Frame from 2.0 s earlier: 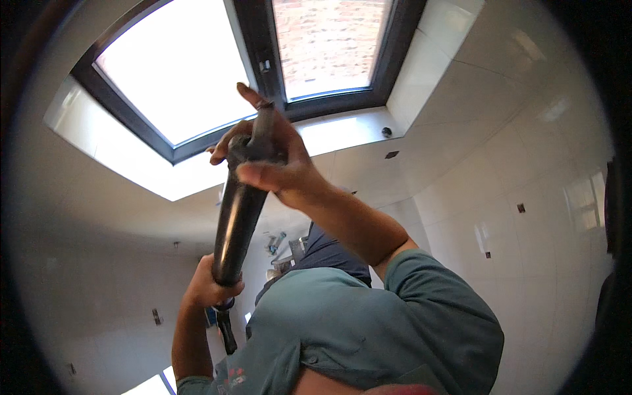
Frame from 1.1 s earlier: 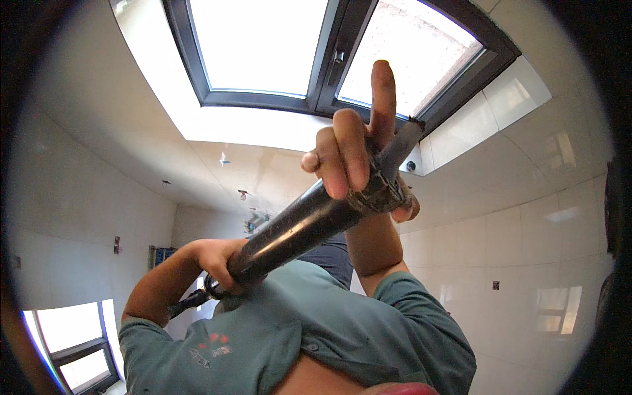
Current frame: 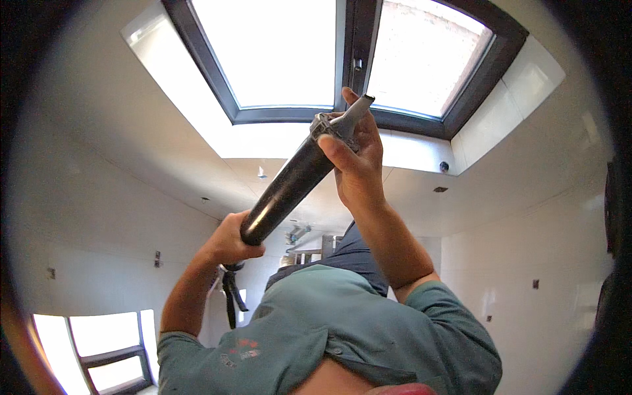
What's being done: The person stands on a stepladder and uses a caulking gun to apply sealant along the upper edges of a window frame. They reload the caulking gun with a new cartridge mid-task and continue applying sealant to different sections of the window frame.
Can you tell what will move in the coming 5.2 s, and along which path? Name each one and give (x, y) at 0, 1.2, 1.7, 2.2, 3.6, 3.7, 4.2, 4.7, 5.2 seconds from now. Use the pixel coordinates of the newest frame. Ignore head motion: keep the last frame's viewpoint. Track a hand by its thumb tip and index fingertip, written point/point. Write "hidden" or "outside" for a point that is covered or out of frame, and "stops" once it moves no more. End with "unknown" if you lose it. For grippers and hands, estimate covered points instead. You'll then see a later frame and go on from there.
black caulking gun: (279, 199) (269, 180) (133, 132) (208, 62) (235, 67) (226, 70) (164, 127) (189, 130) (275, 140)
left hand: (267, 251)/(259, 232) (263, 216)/(253, 200) (143, 118)/(138, 111) (238, 58)/(223, 51) (270, 84)/(266, 79) (263, 87)/(259, 82) (201, 131)/(190, 118) (216, 146)/(212, 131) (289, 168)/(288, 161)
right hand: (323, 145)/(344, 96) (310, 145)/(333, 93) (374, 196)/(372, 195) (408, 208)/(402, 200) (367, 204)/(359, 203) (360, 203)/(354, 204) (327, 245)/(338, 244) (343, 237)/(361, 231) (341, 258)/(352, 265)

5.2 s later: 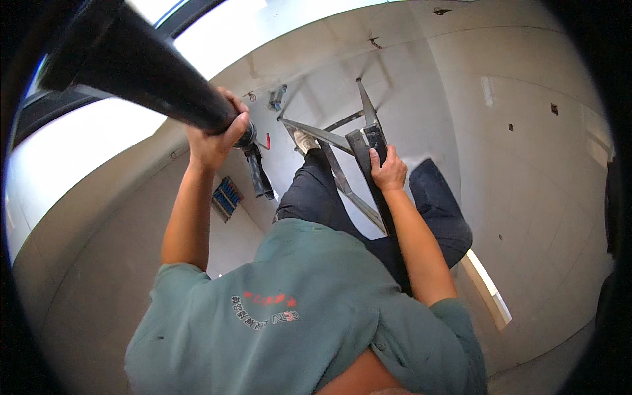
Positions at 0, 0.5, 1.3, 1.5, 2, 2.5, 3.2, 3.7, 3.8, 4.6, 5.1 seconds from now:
black caulking gun: (188, 97) (219, 97) (202, 114) (204, 128) (202, 168) (183, 159) (155, 252) (212, 117) (238, 78) (84, 143) (22, 188)
left hand: (247, 116)/(238, 107) (251, 115)/(245, 107) (232, 122)/(223, 114) (229, 139)/(220, 131) (225, 177)/(216, 177) (233, 163)/(214, 144) (185, 240)/(140, 255) (262, 234)/(253, 197) (279, 229)/(287, 177) (71, 297)/(40, 124) unknown
right hand: (372, 151)/(385, 148) (374, 164)/(388, 155) (373, 190)/(393, 171) (374, 186)/(394, 170) (378, 170)/(393, 162) (379, 166)/(395, 158) (380, 170)/(386, 137) (353, 180)/(354, 137) (355, 152)/(372, 114) (324, 138)/(326, 98) (280, 131)/(214, 165)

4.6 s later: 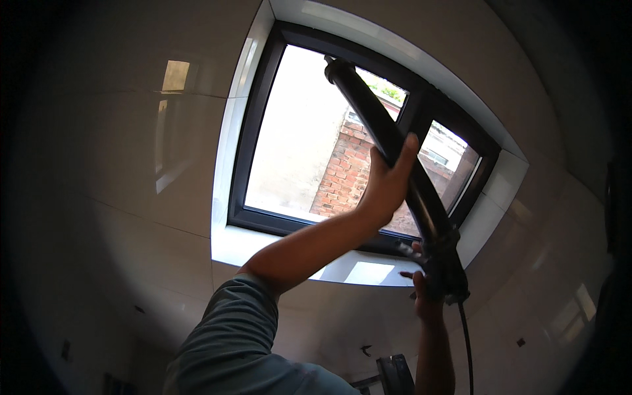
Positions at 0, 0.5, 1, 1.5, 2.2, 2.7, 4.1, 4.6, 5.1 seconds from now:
black caulking gun: (403, 166) (379, 131) (358, 131) (349, 117) (351, 105) (350, 105) (351, 103) (348, 104) (345, 106)
left hand: (413, 141)/(401, 150) (358, 79)/(364, 89) (347, 83)/(354, 94) (335, 74)/(342, 82) (333, 64)/(340, 71) stops
right hand: (417, 274)/(423, 252) (426, 228)/(438, 191) (403, 215)/(407, 175) (413, 173)/(410, 146) (418, 150)/(411, 129) (415, 149)/(415, 134) (400, 154)/(412, 146) (401, 160)/(416, 149) (402, 174)/(417, 163)

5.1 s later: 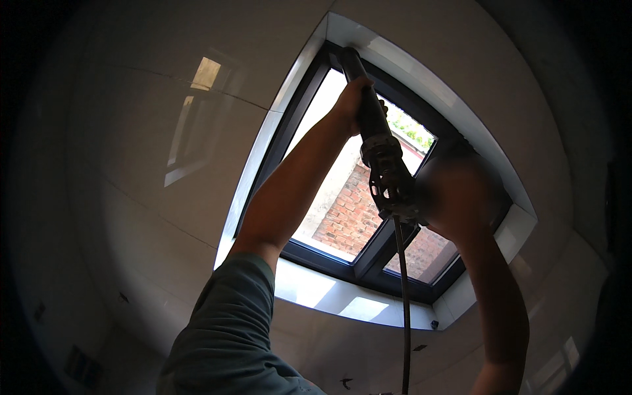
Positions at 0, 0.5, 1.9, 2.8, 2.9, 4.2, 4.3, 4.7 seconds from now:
black caulking gun: (373, 123) (390, 138) (434, 182) (459, 209) (460, 210) (483, 237) (484, 240) (489, 243)
left hand: (370, 81)/(374, 93) (390, 94)/(393, 108) (438, 140)/(437, 151) (464, 168)/(462, 176) (465, 169)/(463, 176) (488, 201)/(485, 209) (490, 204)/(485, 211) (495, 209)/(491, 216)
right hand: (422, 201)/(439, 190) (432, 217)/(450, 210) (453, 253)/(472, 251) (468, 270)/(482, 256) (468, 271)/(483, 257) (487, 286)/(500, 285) (489, 287)/(501, 287) (493, 289)/(504, 283)

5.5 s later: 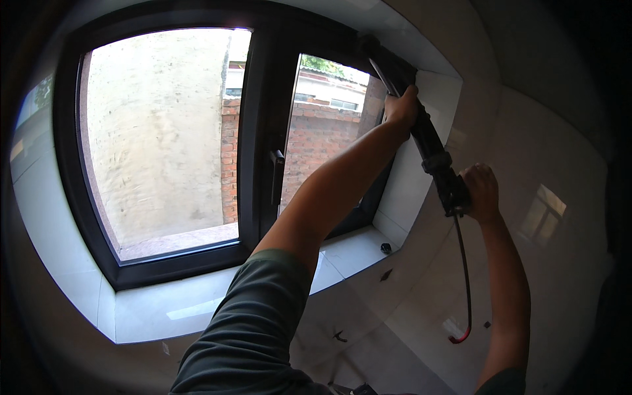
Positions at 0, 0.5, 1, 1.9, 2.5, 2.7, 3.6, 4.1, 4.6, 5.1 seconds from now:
black caulking gun: (425, 136) (433, 140) (442, 144) (447, 140) (447, 116) (454, 109) (442, 126) (433, 149) (428, 164) (419, 185)
left hand: (415, 89)/(413, 99) (423, 95)/(419, 103) (434, 102)/(429, 108) (443, 104)/(437, 111) (441, 90)/(443, 95) (446, 82)/(444, 88) (440, 105)/(436, 109) (432, 128)/(410, 123) (428, 144)/(410, 137) (423, 163)/(409, 158)
right hand: (451, 190)/(464, 175) (459, 191)/(470, 177) (467, 189)/(474, 180) (470, 188)/(474, 181) (445, 158)/(452, 164) (446, 144)/(450, 152) (433, 160)/(438, 182) (419, 190)/(428, 206) (417, 207)/(419, 213) (405, 228)/(406, 240)

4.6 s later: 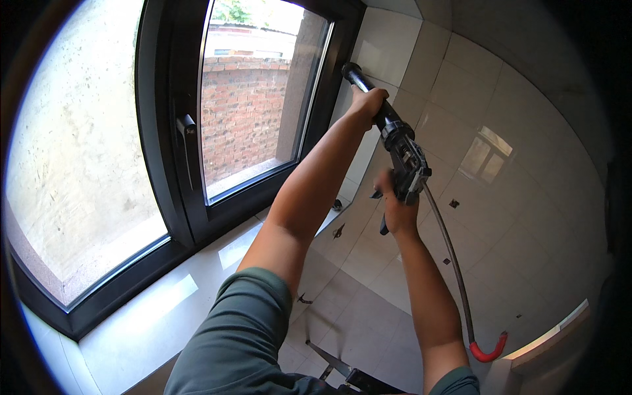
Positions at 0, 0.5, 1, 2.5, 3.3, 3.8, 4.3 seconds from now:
black caulking gun: (388, 120) (378, 145) (374, 161) (363, 195) (365, 183) (354, 138) (381, 137)
left hand: (386, 97)/(361, 88) (379, 118)/(359, 111) (371, 135)/(346, 128) (360, 172)/(342, 167) (355, 167)/(334, 170) (339, 140)/(354, 147) (361, 136)/(371, 143)
right hand: (382, 175)/(382, 179) (368, 198)/(369, 211) (369, 208)/(372, 213) (364, 231)/(365, 242) (373, 207)/(371, 219) (375, 127)/(373, 147) (437, 126)/(420, 155)

